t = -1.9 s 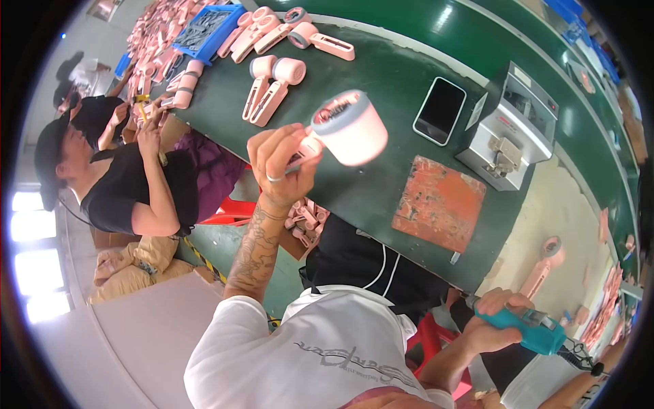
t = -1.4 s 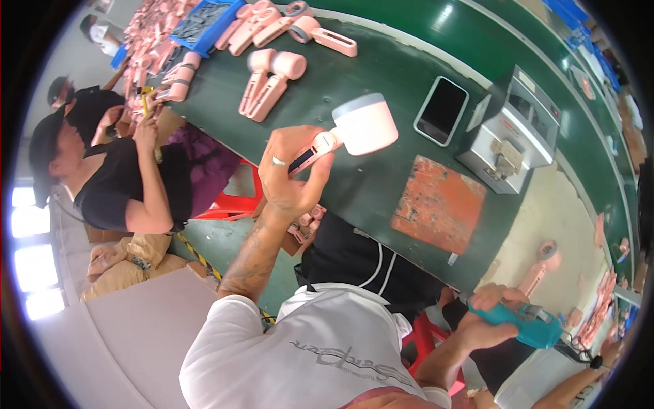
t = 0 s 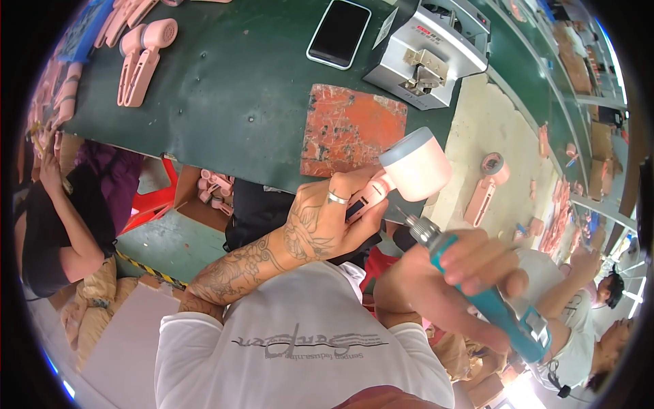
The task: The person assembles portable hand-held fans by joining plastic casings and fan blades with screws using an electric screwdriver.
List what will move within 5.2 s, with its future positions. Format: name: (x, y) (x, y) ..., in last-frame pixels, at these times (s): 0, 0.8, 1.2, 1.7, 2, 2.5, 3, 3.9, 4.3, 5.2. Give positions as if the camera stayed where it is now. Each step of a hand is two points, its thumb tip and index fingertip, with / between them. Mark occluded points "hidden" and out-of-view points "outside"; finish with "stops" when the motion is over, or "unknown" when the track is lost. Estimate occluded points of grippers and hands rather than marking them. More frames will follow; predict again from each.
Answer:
teal electric screwdriver: (488, 299) (500, 291) (494, 283) (488, 270) (488, 267) (498, 256) (499, 259) (520, 294) (520, 280) (504, 270)
pink hand-held fan: (401, 176) (383, 178) (378, 174) (381, 175) (377, 174) (363, 166) (366, 159) (452, 24) (381, 149) (396, 163)
pink fan handle cover: hidden (365, 227) (361, 225) (364, 226) (361, 227) (354, 215) (352, 209) (422, 69) (361, 201) (373, 215)
left hand: (380, 202)/(369, 170) (375, 194)/(386, 195) (371, 191)/(382, 192) (372, 198)/(379, 195) (367, 197)/(377, 190) (361, 181)/(372, 180) (358, 174)/(379, 162) (446, 24)/(435, 27) (374, 163)/(382, 168) (386, 179)/(384, 187)
right hand: (494, 358)/(519, 285) (493, 353)/(504, 265) (479, 340)/(492, 257) (478, 321)/(466, 244) (472, 322)/(468, 245) (490, 320)/(494, 233) (492, 319)/(497, 233) (491, 320)/(492, 240) (495, 329)/(507, 241) (482, 321)/(477, 237)

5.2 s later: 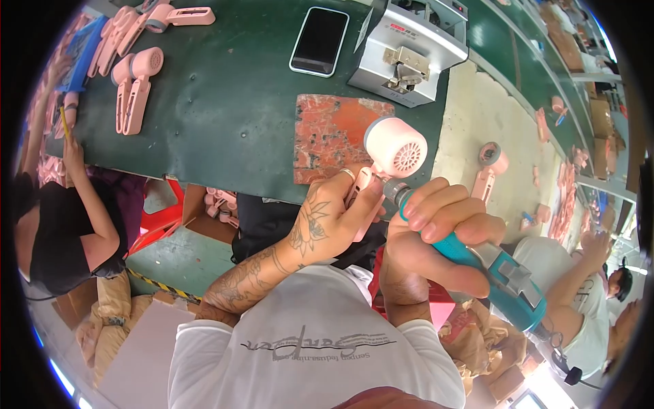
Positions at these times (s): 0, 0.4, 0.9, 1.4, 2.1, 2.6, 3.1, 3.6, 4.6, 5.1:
teal electric screwdriver: (480, 266) (496, 263) (521, 269) (515, 183) (479, 107) stops
pink hand-held fan: (384, 164) (349, 152) (361, 125) (388, 51) (395, 187) (401, 185) (398, 190) (404, 197) (480, 239) (526, 175)
pink fan handle cover: (366, 217) (343, 201) (349, 181) (375, 120) (403, 222) (438, 244) (428, 236) (422, 249) (486, 272) (523, 197)
left hand: (374, 180)/(375, 189) (341, 162)/(362, 153) (359, 131)/(375, 122) (380, 48)/(415, 66) (380, 192)/(408, 178) (383, 185)/(413, 177) (383, 194)/(421, 189) (386, 200)/(424, 193) (425, 264)/(446, 230) (361, 140)/(369, 132)
right hand: (478, 317)/(464, 231) (491, 320)/(495, 234) (494, 304)/(496, 221) (475, 167)/(480, 149) (380, 220)/(421, 190) (418, 254)/(448, 219) (388, 232)/(438, 213) (389, 239)/(428, 223) (482, 249)/(497, 247) (520, 183)/(527, 195)

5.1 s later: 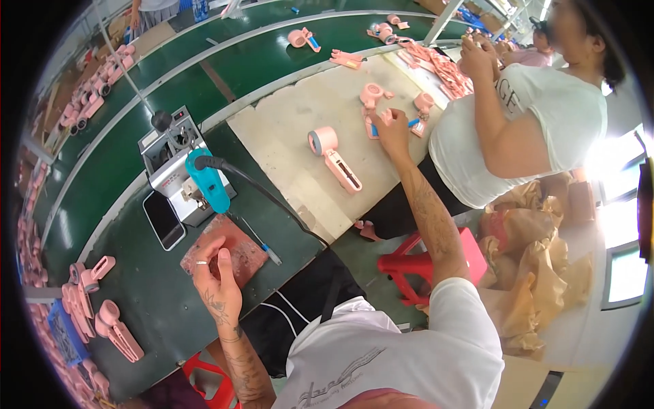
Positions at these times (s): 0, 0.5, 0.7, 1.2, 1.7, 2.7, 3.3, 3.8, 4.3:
teal electric screwdriver: (207, 181) (207, 181) (207, 181) (207, 181) (219, 182) (351, 193) (167, 164) (187, 177) (189, 182)
pink fan handle cover: (388, 118) (386, 145) (408, 95) hidden hidden hidden hidden hidden hidden
pink hand-held fan: (333, 156) (333, 156) (333, 156) (333, 156) (333, 156) (265, 216) (224, 226) (225, 226) (222, 231)
left hand: (222, 252)/(223, 242) (226, 253)/(227, 246) (230, 256)/(231, 250) (236, 254)/(235, 249) (227, 253)/(227, 250) (263, 232)/(252, 225) (239, 237)/(222, 218) (237, 235)/(221, 218) (239, 235)/(223, 225)
right hand: (373, 115)/(392, 111) (385, 144)/(387, 142) (407, 94)/(402, 93) (340, 230)/(316, 217) (238, 165)/(209, 175) (350, 196)/(330, 195) (172, 167)/(178, 166) (190, 180)/(198, 174) (193, 189)/(205, 189)

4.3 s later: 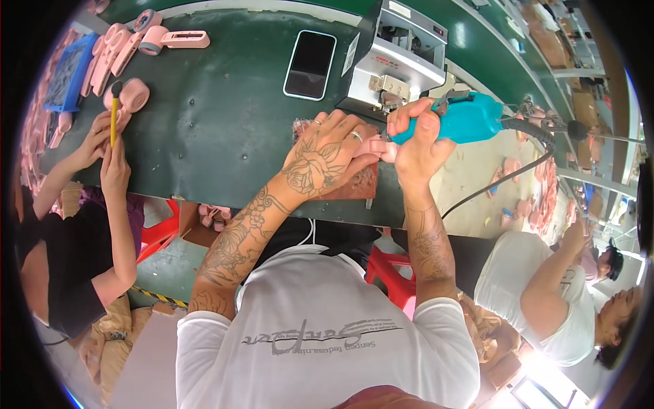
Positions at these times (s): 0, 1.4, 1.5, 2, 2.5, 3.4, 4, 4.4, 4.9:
teal electric screwdriver: (452, 120) (457, 147) (455, 147) (458, 153) (472, 230) (461, 201) (464, 213) (477, 221) (485, 233)
pink hand-held fan: (376, 149) (379, 146) (378, 146) (375, 150) (347, 147) (152, 117) stops
left hand: (372, 161)/(367, 137) (364, 151)/(369, 134) (363, 152)/(369, 135) (362, 157)/(370, 137) (320, 165)/(324, 149) (370, 225)/(371, 203) (375, 242)/(370, 219) (378, 249)/(378, 243) (378, 247)/(391, 257)
right hand: (425, 112)/(411, 111) (436, 138)/(417, 126) (430, 139)/(415, 131) (433, 151)/(414, 133) (484, 242)/(447, 191) (500, 197)/(442, 157) (499, 214)/(437, 166) (503, 224)/(438, 171) (505, 231)/(439, 184)

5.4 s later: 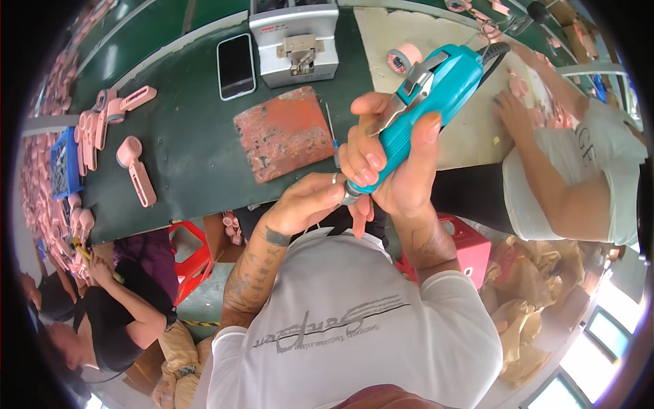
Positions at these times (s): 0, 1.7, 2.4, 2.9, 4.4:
teal electric screwdriver: (417, 112) (346, 5) (346, 37) (341, 41) (345, 63)
pink hand-held fan: (406, 61) (324, 115) (318, 110) stops
left hand: (335, 185)/(366, 207) (312, 129)/(306, 102) (312, 125)/(298, 103) (313, 122)/(296, 108) (301, 121)/(299, 100)
right hand: (454, 119)/(351, 103) (313, 8)/(306, 10) (306, 41)/(305, 47) (304, 45)/(308, 58) (311, 70)/(314, 78)

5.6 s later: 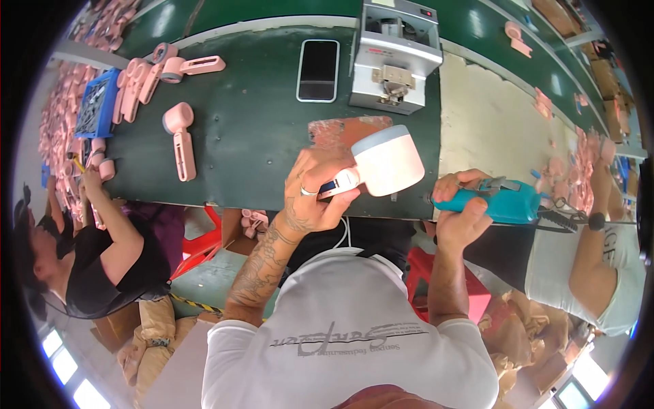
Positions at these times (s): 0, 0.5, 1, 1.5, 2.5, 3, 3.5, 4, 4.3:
teal electric screwdriver: (490, 202) (485, 200) (487, 194) (472, 143) (485, 227) (483, 214) (486, 83) (441, 60) (461, 94)
pink hand-held fan: (370, 169) (295, 150) (189, 123) (166, 123) stops
pink hand-held fan: hidden hidden hidden hidden (481, 128) (460, 138) (399, 144) stops
left hand: (357, 186)/(346, 162) (264, 172)/(302, 162) (188, 140)/(171, 131) (244, 120)/(230, 108) (498, 149)/(473, 132) (442, 147)/(439, 133) (390, 155)/(386, 134) (388, 156)/(384, 128) (389, 156)/(385, 126)
right hand: (483, 208)/(462, 174) (481, 204)/(458, 171) (484, 201)/(460, 168) (453, 134)/(455, 117) (466, 224)/(469, 197) (461, 213)/(463, 190) (470, 78)/(441, 57) (423, 56)/(409, 58) (432, 85)/(418, 80)

